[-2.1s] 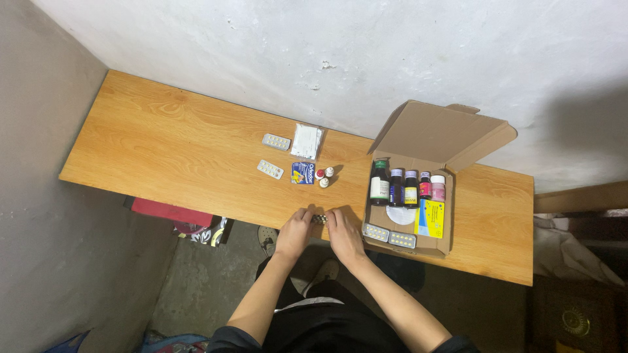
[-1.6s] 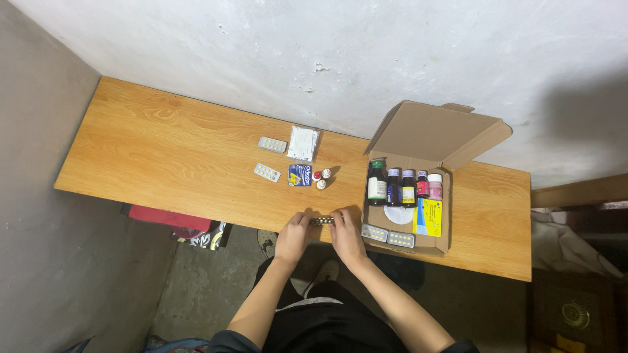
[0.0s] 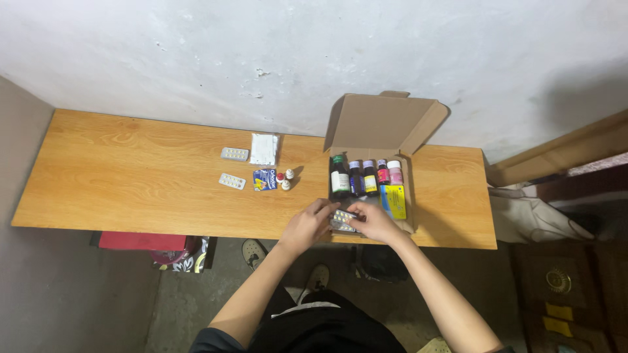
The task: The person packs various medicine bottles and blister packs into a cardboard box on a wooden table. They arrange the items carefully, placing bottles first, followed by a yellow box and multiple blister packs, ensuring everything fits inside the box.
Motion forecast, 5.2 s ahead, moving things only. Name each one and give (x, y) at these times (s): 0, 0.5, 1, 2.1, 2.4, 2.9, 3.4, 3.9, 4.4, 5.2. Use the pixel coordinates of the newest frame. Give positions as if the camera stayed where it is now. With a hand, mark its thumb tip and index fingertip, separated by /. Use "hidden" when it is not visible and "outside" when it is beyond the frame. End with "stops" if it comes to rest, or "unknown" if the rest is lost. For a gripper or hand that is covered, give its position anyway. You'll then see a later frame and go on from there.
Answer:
silver blister pack of pills: (343, 216) (374, 228) (377, 225) (392, 229) (388, 227) (394, 228) stops
left hand: (327, 228)/(335, 207) (362, 237)/(370, 220) (370, 233)/(379, 215) (381, 233)/(384, 219) (382, 233)/(384, 219) (374, 228)/(380, 216) (373, 227)/(377, 221) (374, 228)/(377, 221) (380, 227)/(381, 219) (381, 228)/(383, 220)
right hand: (348, 222)/(347, 214) (381, 235)/(379, 223) (389, 234)/(391, 219) (411, 225)/(407, 221) (413, 226)/(407, 222) (419, 236)/(399, 228) (423, 237)/(406, 229) (414, 235)/(393, 224) (417, 226)/(409, 221) (405, 233)/(407, 225)

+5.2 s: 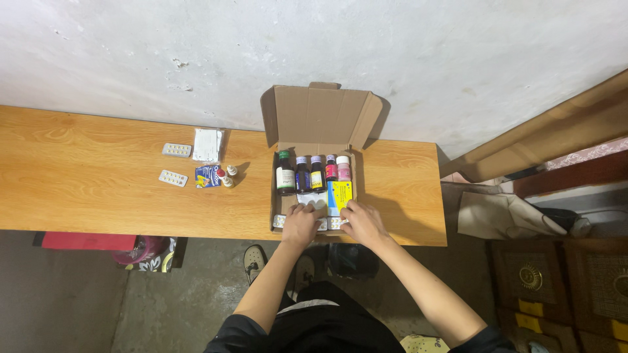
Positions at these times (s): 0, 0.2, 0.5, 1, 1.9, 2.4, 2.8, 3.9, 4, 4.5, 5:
silver blister pack of pills: (177, 149) (177, 149) (177, 149) (177, 149) (177, 149) (177, 149) (177, 149) (164, 153) (162, 152) (159, 173) (172, 181)
left hand: (320, 223)/(322, 215) (320, 223)/(322, 216) (298, 199)/(303, 192) (249, 221)/(251, 206) (238, 231)/(240, 216) (156, 208)/(154, 181) (141, 201)/(140, 165) (145, 207)/(145, 170) (146, 206)/(145, 170) (149, 202)/(148, 170) (156, 188)/(156, 168)
right hand: (343, 227)/(345, 219) (343, 225)/(345, 218) (351, 199)/(348, 194) (314, 222)/(309, 211) (267, 218)/(259, 207) (177, 186)/(168, 176) (163, 174)/(160, 162) (159, 158)/(158, 143) (156, 158)/(154, 145) (154, 179)/(155, 164) (169, 189)/(166, 171)

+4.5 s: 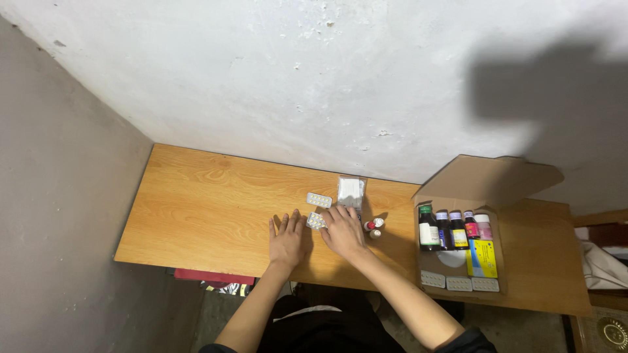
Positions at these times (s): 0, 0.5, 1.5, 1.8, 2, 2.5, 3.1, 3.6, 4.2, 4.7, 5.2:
silver blister pack of pills: (318, 221) (347, 235) (453, 281) (457, 281) (449, 279) (437, 280) stops
left hand: (301, 247)/(302, 216) (341, 244)/(344, 225) (444, 284)/(445, 270) (447, 283)/(451, 273) (431, 280)/(442, 267) (424, 280)/(435, 267) (422, 278)/(427, 261) (422, 279)/(425, 264) (425, 278)/(432, 259) (385, 262)/(392, 242) (315, 251)/(313, 224)
right hand: (322, 230)/(324, 215) (353, 245)/(353, 228) (473, 282)/(468, 270) (463, 279)/(460, 274) (454, 277)/(452, 272) (444, 279)/(440, 275) (452, 284)/(446, 270) (449, 285)/(444, 271) (456, 274)/(451, 262) (424, 267)/(420, 259) (364, 253)/(361, 247)

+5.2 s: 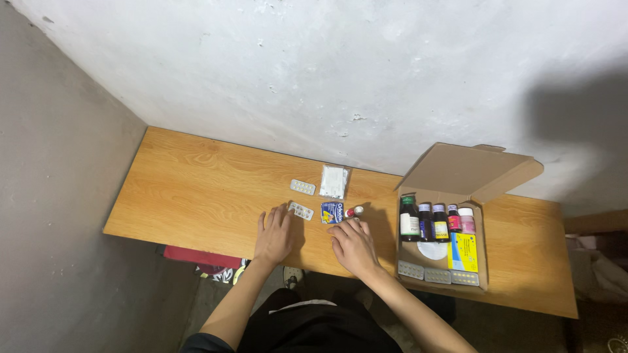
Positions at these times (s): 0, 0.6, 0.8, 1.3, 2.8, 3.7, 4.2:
silver blister pack of pills: (302, 187) (302, 187) (295, 187) (295, 186) (307, 250) (453, 278) (437, 277)
left hand: (290, 235)/(290, 209) (272, 245)/(273, 204) (270, 248)/(271, 204) (269, 248)/(270, 204) (292, 251)/(295, 245) (416, 291)/(422, 283) (411, 296)/(416, 289)
right hand: (334, 238)/(331, 232) (307, 206)/(306, 194) (302, 198)/(302, 181) (297, 194)/(298, 182) (315, 253)/(313, 245) (466, 281)/(463, 274) (449, 277)/(446, 273)

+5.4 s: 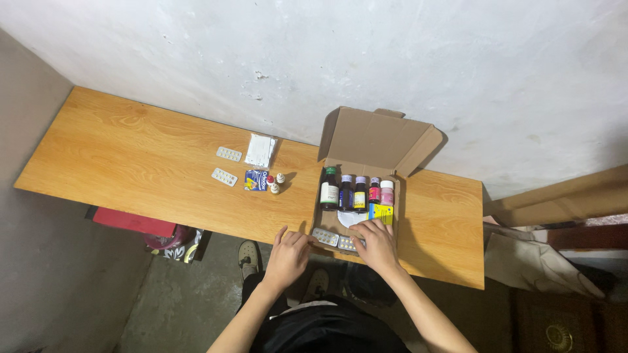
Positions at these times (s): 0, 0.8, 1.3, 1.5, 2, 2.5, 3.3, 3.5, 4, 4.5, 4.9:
silver blister pack of pills: (229, 154) (229, 154) (229, 154) (229, 154) (223, 148) (213, 151) (187, 159) (206, 168) (272, 205) (352, 243) (369, 263)
left hand: (306, 249)/(313, 241) (223, 204)/(221, 172) (211, 203)/(198, 157) (209, 212)/(200, 160) (204, 209)/(198, 157) (181, 186)/(177, 151) (174, 167)/(179, 144) (191, 173)/(198, 152) (258, 212)/(271, 187) (332, 249)/(343, 231) (356, 268)/(365, 253)
right hand: (352, 238)/(352, 228) (239, 206)/(239, 194) (224, 189)/(222, 164) (228, 169)/(224, 146) (228, 158)/(228, 145) (219, 152)/(216, 146) (184, 164)/(187, 149) (205, 181)/(207, 158) (270, 213)/(274, 195) (350, 253)/(353, 235) (375, 263)/(376, 258)

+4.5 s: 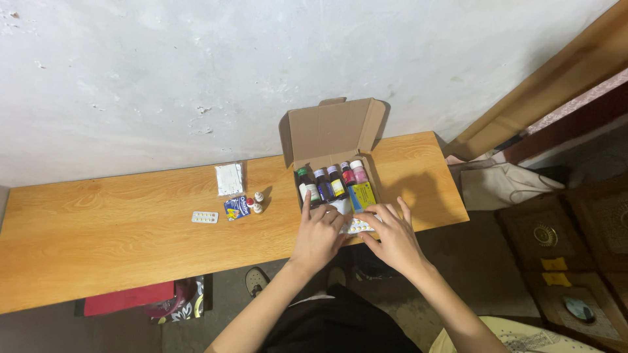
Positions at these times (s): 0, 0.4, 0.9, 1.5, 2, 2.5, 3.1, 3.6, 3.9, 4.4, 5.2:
silver blister pack of pills: (359, 225) (379, 236) (387, 220) (380, 220) (381, 220) (381, 220) (381, 221) (380, 220) hidden hidden (386, 221)
left hand: (343, 237)/(347, 217) (370, 246)/(373, 229) (367, 246)/(365, 226) (365, 249)/(364, 230) (367, 249)/(364, 230) (367, 249)/(364, 230) (363, 248)/(361, 230) (363, 249)/(361, 231) (362, 248)/(360, 230) (362, 248)/(358, 231) (370, 230)/(363, 214)
right hand: (361, 234)/(358, 216) (385, 234)/(384, 229) (396, 212)/(396, 211) (385, 215)/(383, 215) (385, 215)/(383, 215) (384, 222)/(381, 214) (383, 223)/(375, 217) (379, 225)/(371, 215) (377, 226)/(369, 216) (376, 225)/(369, 219) (404, 222)/(398, 216)

